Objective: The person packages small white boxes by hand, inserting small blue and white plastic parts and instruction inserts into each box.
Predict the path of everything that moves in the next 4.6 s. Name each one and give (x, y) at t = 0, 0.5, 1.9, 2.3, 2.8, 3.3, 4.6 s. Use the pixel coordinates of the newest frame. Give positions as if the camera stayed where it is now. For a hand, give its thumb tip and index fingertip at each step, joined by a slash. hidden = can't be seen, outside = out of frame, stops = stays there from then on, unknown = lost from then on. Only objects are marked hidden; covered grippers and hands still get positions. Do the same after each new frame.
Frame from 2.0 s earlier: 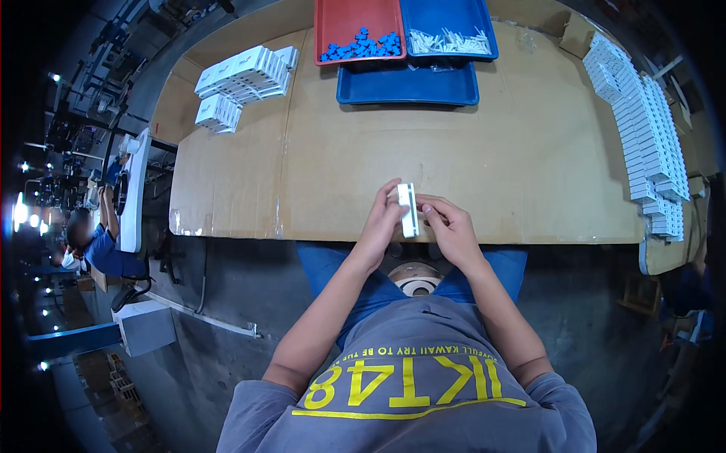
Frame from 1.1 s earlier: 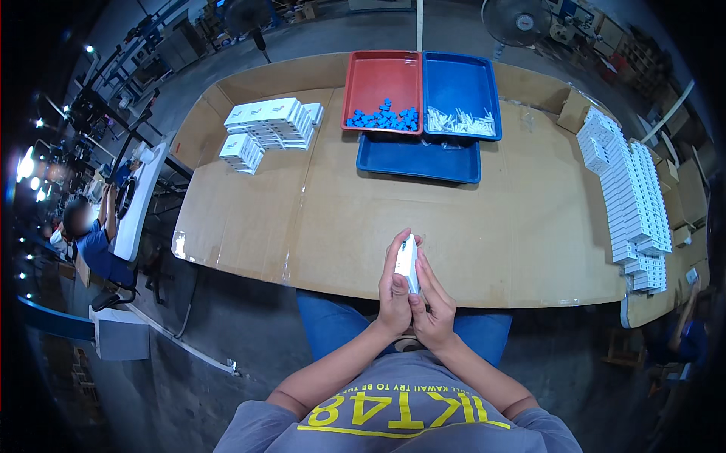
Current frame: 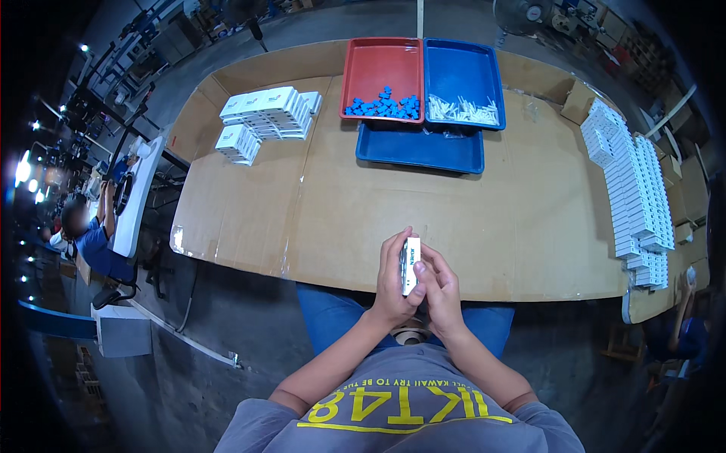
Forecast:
white square plastic box base with molded interior: (408, 266) (405, 275) (415, 282) (414, 258) (383, 250) (396, 219) hidden
flat white square box lid: (416, 258) (415, 275) (428, 279) (449, 243) (441, 260) (436, 226) (432, 223)
left hand: (427, 282)/(405, 230) (405, 289)/(404, 243) (405, 251)/(434, 259) (389, 237)/(418, 233) (362, 262)/(366, 247) (413, 253)/(411, 229) unknown
right hand: (414, 264)/(414, 244) (413, 277)/(410, 254) (415, 301)/(422, 258) (446, 238)/(456, 208) (441, 279)/(443, 271) (430, 248)/(432, 235) (405, 149)/(404, 144)

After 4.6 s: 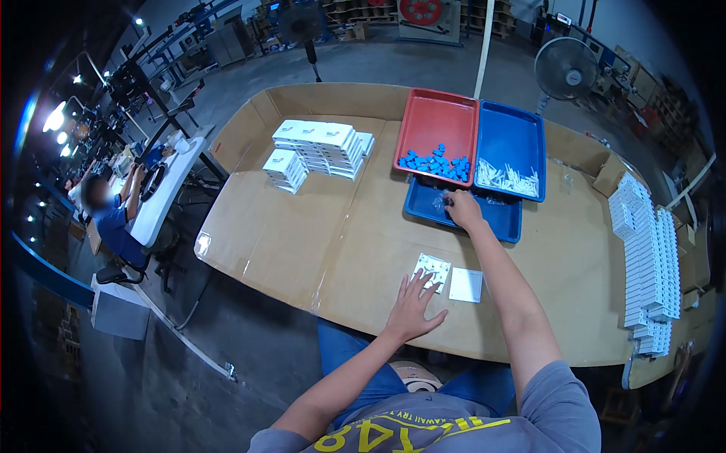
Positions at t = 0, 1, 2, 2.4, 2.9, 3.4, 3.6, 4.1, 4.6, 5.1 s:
small clear plastic bag: (442, 202) (442, 243) (441, 325) (444, 331) (443, 340) (448, 321) (447, 325) (447, 316) (442, 324) (446, 332)
right hand: (448, 207)/(448, 203) (454, 248)/(458, 246) (455, 328)/(455, 325) (459, 330)/(458, 326) (458, 334)/(455, 328) (458, 330)/(458, 329) (453, 330)/(455, 327) (462, 321)/(463, 318) (458, 327)/(453, 321) (458, 329)/(451, 320)

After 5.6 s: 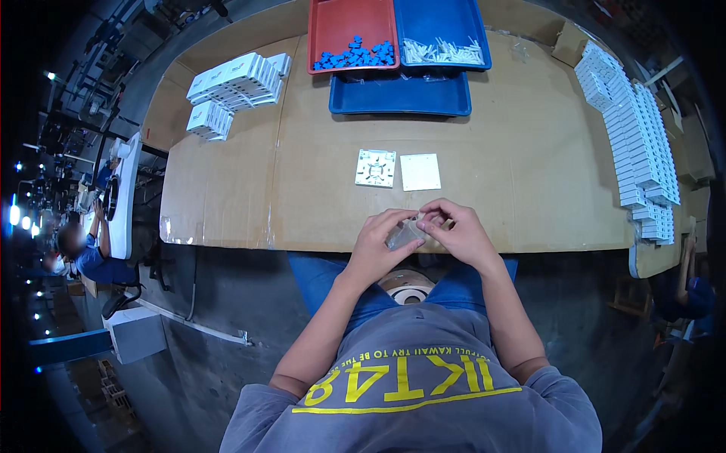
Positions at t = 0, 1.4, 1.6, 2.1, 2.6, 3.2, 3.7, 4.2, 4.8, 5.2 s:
small clear plastic bag: (406, 233) (417, 264) (416, 254) (388, 221) (394, 222) (396, 219) (402, 202) (405, 212) (400, 216) (402, 223)
small white plastic piece: hidden hidden hidden hidden hidden (451, 43) (441, 98) (412, 194) hidden hidden
left hand: (419, 244)/(415, 216) (414, 240)/(427, 244) (417, 238)/(432, 247) (376, 202)/(400, 206) (383, 203)/(411, 209) (384, 201)/(414, 207) (386, 184)/(414, 185) (391, 190)/(417, 196) (396, 193)/(415, 196) (401, 197)/(421, 202)
right hand: (427, 221)/(426, 206) (423, 235)/(405, 234) (424, 241)/(413, 246) (449, 66)/(445, 67) (434, 60)/(432, 62) (440, 46)/(442, 46) (444, 98)/(441, 98) (417, 193)/(416, 189) (399, 202)/(401, 208) (395, 211)/(405, 222)

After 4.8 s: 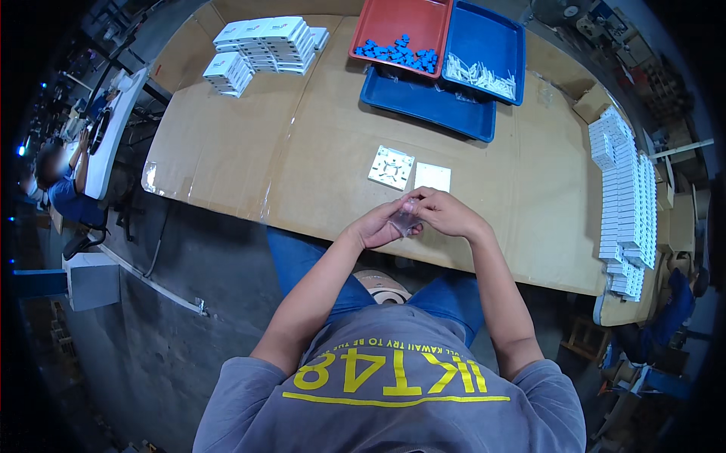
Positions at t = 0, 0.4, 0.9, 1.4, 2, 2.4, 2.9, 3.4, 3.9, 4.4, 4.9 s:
small white plastic piece: hidden hidden hidden hidden hidden hidden (501, 77) (448, 171) (419, 197) hidden hidden
right hand: (409, 206)/(407, 212) (405, 214)/(408, 227) (401, 208)/(410, 227) (400, 212)/(410, 232) (485, 82)/(486, 78) (482, 84)/(485, 83) (492, 76)/(497, 77) (451, 171)/(449, 167) (421, 211)/(418, 207) (411, 203)/(407, 214) (437, 167)/(433, 173)

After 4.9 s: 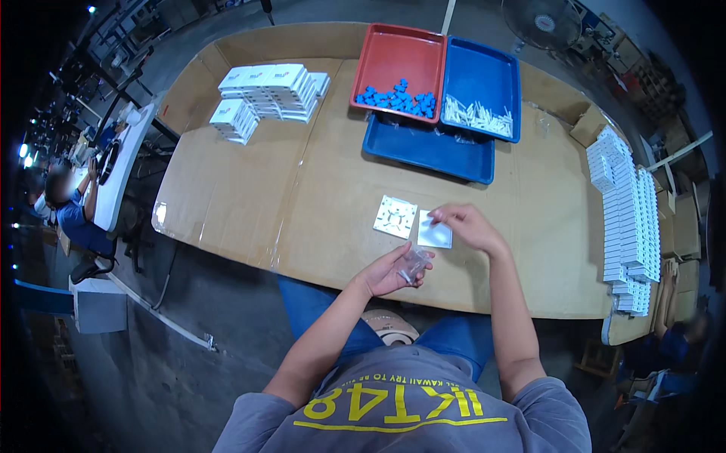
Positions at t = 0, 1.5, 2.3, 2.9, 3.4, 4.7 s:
small white plastic piece: hidden hidden (434, 240) (418, 249) hidden hidden
right hand: (438, 215)/(434, 220) (467, 118)/(469, 117) (440, 237)/(438, 231) (427, 256)/(424, 254) (416, 246)/(412, 253) (500, 132)/(499, 127)

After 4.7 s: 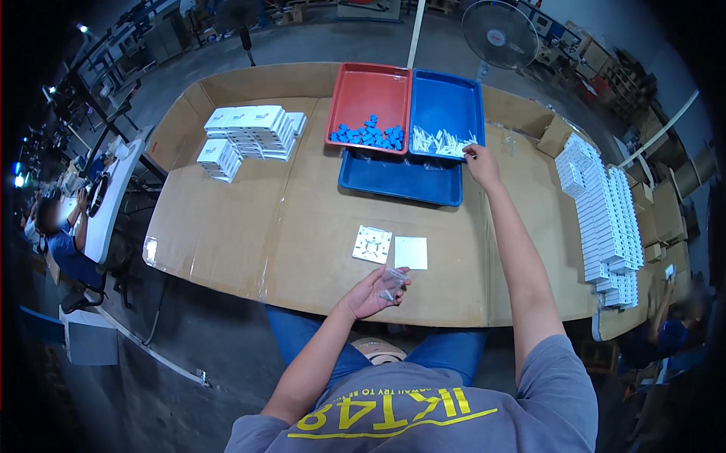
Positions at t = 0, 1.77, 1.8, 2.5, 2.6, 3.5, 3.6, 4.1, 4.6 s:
small clear plastic bag: (392, 284) (400, 308) (400, 308) (398, 303) (397, 292) (391, 290) (391, 289) (389, 292) (401, 290)
small white plastic piece: (466, 152) (408, 299) (407, 297) hidden hidden hidden hidden hidden hidden
thin white plastic stick: hidden hidden hidden hidden hidden hidden hidden (448, 125) (434, 272)
left hand: (383, 265)/(407, 271) (394, 287)/(414, 294) (394, 286)/(414, 293) (395, 280)/(413, 288) (388, 274)/(410, 282) (382, 271)/(406, 278) (382, 271)/(407, 279) (379, 274)/(404, 281) (390, 272)/(415, 277)
right hand: (466, 154)/(465, 150) (410, 300)/(405, 300) (409, 300)/(404, 301) (399, 291)/(401, 299) (410, 267)/(407, 275) (435, 144)/(437, 142) (433, 145)/(436, 144) (450, 131)/(444, 131) (447, 272)/(446, 268)

